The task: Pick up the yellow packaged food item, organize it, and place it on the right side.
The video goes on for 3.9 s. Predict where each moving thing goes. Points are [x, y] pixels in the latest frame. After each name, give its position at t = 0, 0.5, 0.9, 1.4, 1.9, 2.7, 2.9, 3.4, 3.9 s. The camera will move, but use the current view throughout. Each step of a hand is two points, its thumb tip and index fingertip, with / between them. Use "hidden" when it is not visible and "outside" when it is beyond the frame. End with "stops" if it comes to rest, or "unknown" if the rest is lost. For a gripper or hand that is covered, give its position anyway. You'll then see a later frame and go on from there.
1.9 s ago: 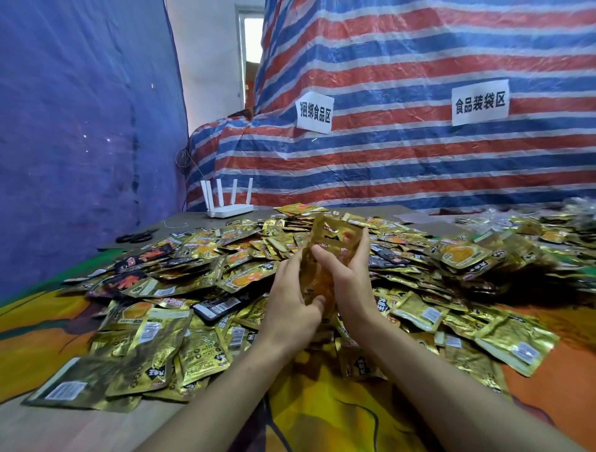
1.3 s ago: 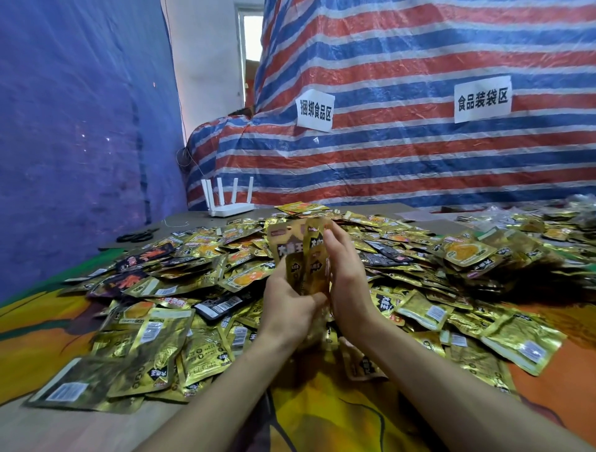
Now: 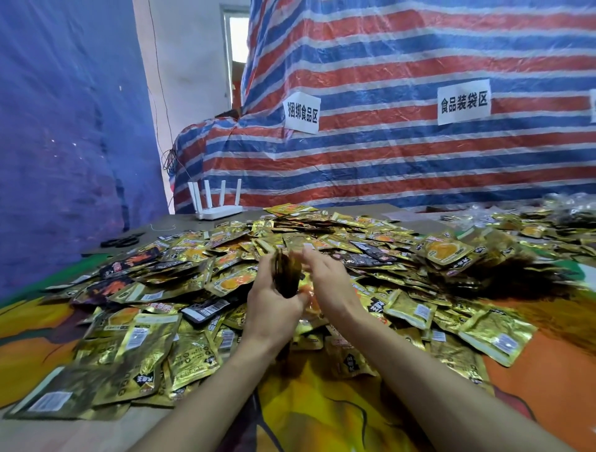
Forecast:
stack of yellow snack packets: [287, 278] [309, 289] [306, 290] [305, 290] [302, 288] [286, 304] [272, 297] [273, 297] [255, 282]
thin yellow rubber band: hidden hidden hidden [547, 295] [550, 291] [345, 272] [297, 268] [332, 278] [311, 269]
left hand: [305, 292]/[295, 259] [320, 314]/[328, 259] [316, 317]/[325, 270] [313, 316]/[324, 281] [312, 313]/[322, 276] [300, 307]/[301, 301] [287, 293]/[296, 268] [285, 294]/[297, 261] [267, 267]/[267, 259]
right hand: [302, 246]/[282, 259] [376, 277]/[369, 278] [554, 297]/[559, 291] [567, 283]/[575, 282] [573, 278]/[565, 277] [303, 277]/[306, 270] [305, 267]/[303, 259] [334, 257]/[330, 260] [303, 286]/[302, 261]

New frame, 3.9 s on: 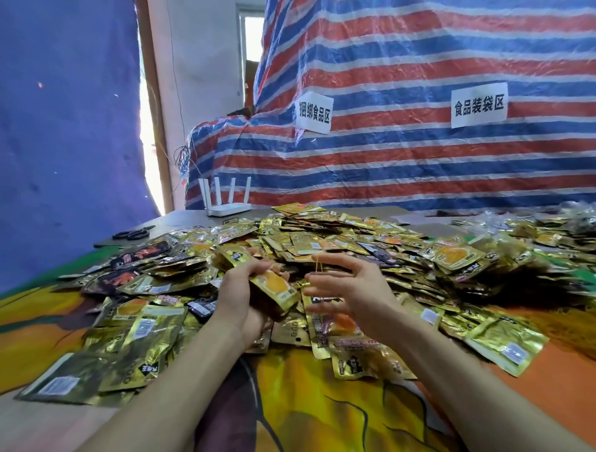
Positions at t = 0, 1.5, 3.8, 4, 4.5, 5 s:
stack of yellow snack packets: [261, 278] [317, 256] [495, 245] stops
stack of yellow snack packets: hidden hidden [319, 335] [321, 325] [311, 339] [311, 301]
thin yellow rubber band: [319, 267] [330, 258] hidden hidden hidden hidden
left hand: [273, 264]/[274, 256] [302, 255]/[312, 271] [364, 348]/[376, 287] [356, 330]/[352, 286] [332, 344]/[343, 303] [331, 292]/[310, 286]
right hand: [309, 285]/[309, 260] [312, 279]/[329, 244] [459, 372]/[403, 328] [452, 356]/[409, 334] [446, 362]/[415, 333] [431, 362]/[390, 329]

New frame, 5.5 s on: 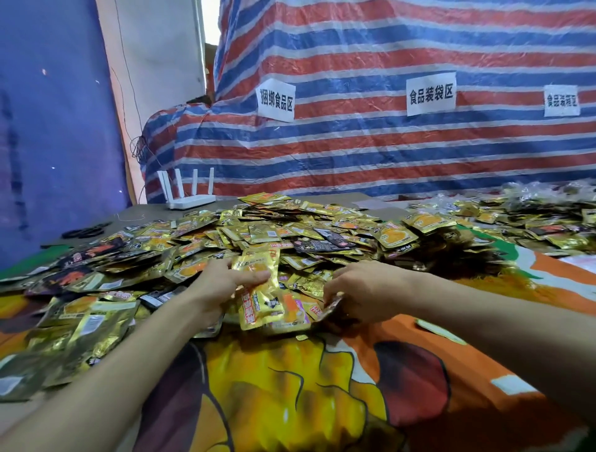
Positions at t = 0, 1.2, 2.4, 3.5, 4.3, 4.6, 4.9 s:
stack of yellow snack packets: [259, 287] [253, 276] [269, 264] [255, 284] [257, 286] stops
left hand: [272, 278]/[254, 268] [243, 253]/[256, 260] [277, 266]/[255, 228] [273, 303]/[275, 273] [275, 299]/[273, 269] [274, 302]/[281, 258] [273, 303]/[282, 260]
right hand: [345, 309]/[327, 302] [295, 254]/[287, 251] [282, 239]/[264, 246] [316, 251]/[312, 249] [513, 264]/[504, 266] [498, 280]/[485, 279] [481, 288]/[469, 290]

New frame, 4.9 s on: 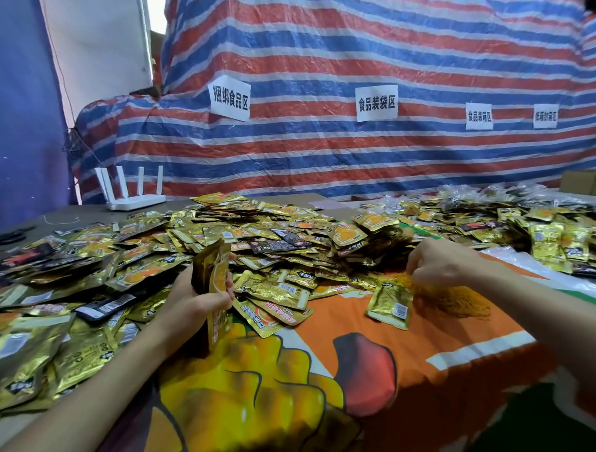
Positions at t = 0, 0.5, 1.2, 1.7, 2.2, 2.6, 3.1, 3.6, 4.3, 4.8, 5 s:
stack of yellow snack packets: [213, 291] [214, 291] [192, 286] [174, 283] [181, 284] [146, 273] [163, 264] [169, 265] [236, 234] [348, 219] [342, 219]
thin yellow rubber band: hidden [419, 274] [252, 258] [218, 272] [238, 247] [197, 266] [184, 262] [175, 261] hidden hidden hidden
left hand: [229, 304]/[238, 261] [231, 304]/[240, 260] [217, 291]/[234, 264] [199, 277]/[213, 266] [202, 281]/[223, 264] [165, 244]/[165, 250] [171, 237]/[178, 249] [176, 238]/[208, 247] [207, 245]/[223, 248] [218, 256]/[235, 261] [215, 255]/[227, 259]
right hand: [420, 278]/[410, 281] [434, 264]/[422, 270] [246, 262]/[245, 253] [226, 273]/[218, 275] [227, 245]/[216, 226] [185, 288]/[193, 256] [174, 285]/[188, 239] [167, 296]/[185, 249] [248, 258]/[253, 224] [338, 226]/[352, 216] [333, 219]/[349, 207]

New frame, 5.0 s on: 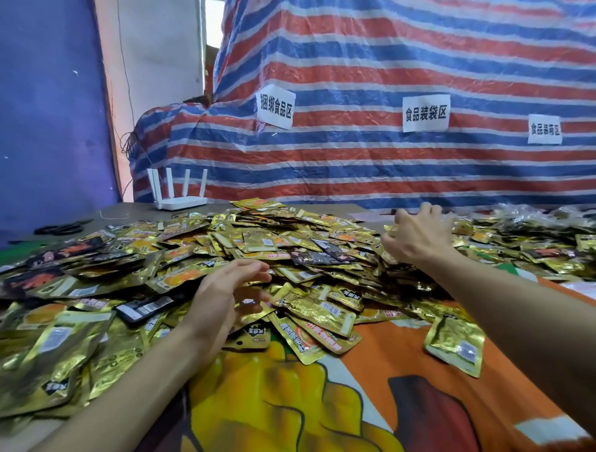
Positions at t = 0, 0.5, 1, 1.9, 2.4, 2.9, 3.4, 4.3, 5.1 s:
stack of yellow snack packets: [396, 235] [411, 233] stops
stack of gold and black snack packets: hidden hidden hidden [293, 237] [312, 243] [254, 273] [259, 270] [264, 273] [272, 290]
left hand: [258, 265]/[269, 271] [205, 284]/[195, 252] [191, 281]/[190, 269] [203, 288]/[214, 272] [220, 239]/[207, 233] [260, 273]/[244, 257] [269, 293]/[251, 244] [266, 302]/[255, 237] [284, 315]/[278, 275]
right hand: [382, 234]/[401, 222] [285, 282]/[288, 249] [302, 272]/[294, 260] [319, 225]/[309, 228] [343, 230]/[339, 228] [284, 246]/[287, 228] [274, 244]/[270, 230] [263, 248]/[261, 244] [285, 244]/[258, 241]

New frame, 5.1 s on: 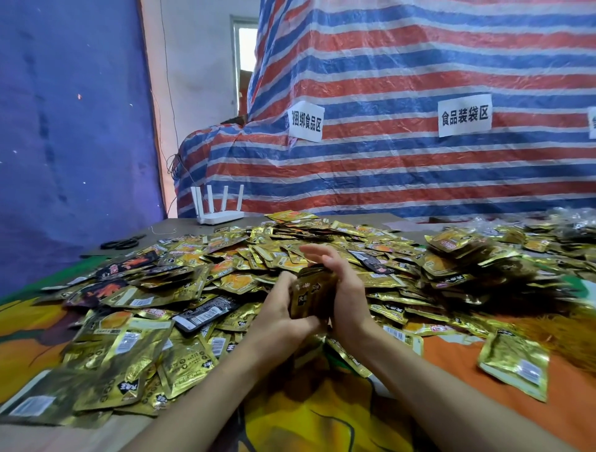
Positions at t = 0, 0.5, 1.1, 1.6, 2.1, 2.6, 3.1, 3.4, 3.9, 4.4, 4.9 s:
stack of gold and black snack packets: [311, 300] [297, 308] [295, 312] [295, 314] [297, 314] [296, 313] [282, 305] [275, 303] [280, 309] [238, 284] [263, 278]
thin yellow rubber band: hidden hidden hidden [543, 315] [555, 312] [555, 263] [318, 270] [306, 285] [337, 269] [285, 293] [268, 279]
left hand: [323, 324]/[316, 286] [312, 321]/[315, 305] [320, 325]/[319, 300] [318, 324]/[318, 302] [318, 325]/[319, 305] [318, 322]/[321, 303] [301, 303]/[311, 286] [288, 293]/[301, 283] [298, 303]/[312, 287] [252, 262]/[262, 266] [262, 257]/[288, 262]
right hand: [322, 256]/[297, 254] [339, 257]/[341, 281] [555, 312]/[546, 312] [554, 318]/[560, 308] [576, 306]/[570, 302] [571, 263]/[556, 257] [316, 273]/[315, 257] [313, 286]/[308, 284] [334, 269]/[314, 249] [275, 316]/[277, 273] [257, 314]/[270, 270]

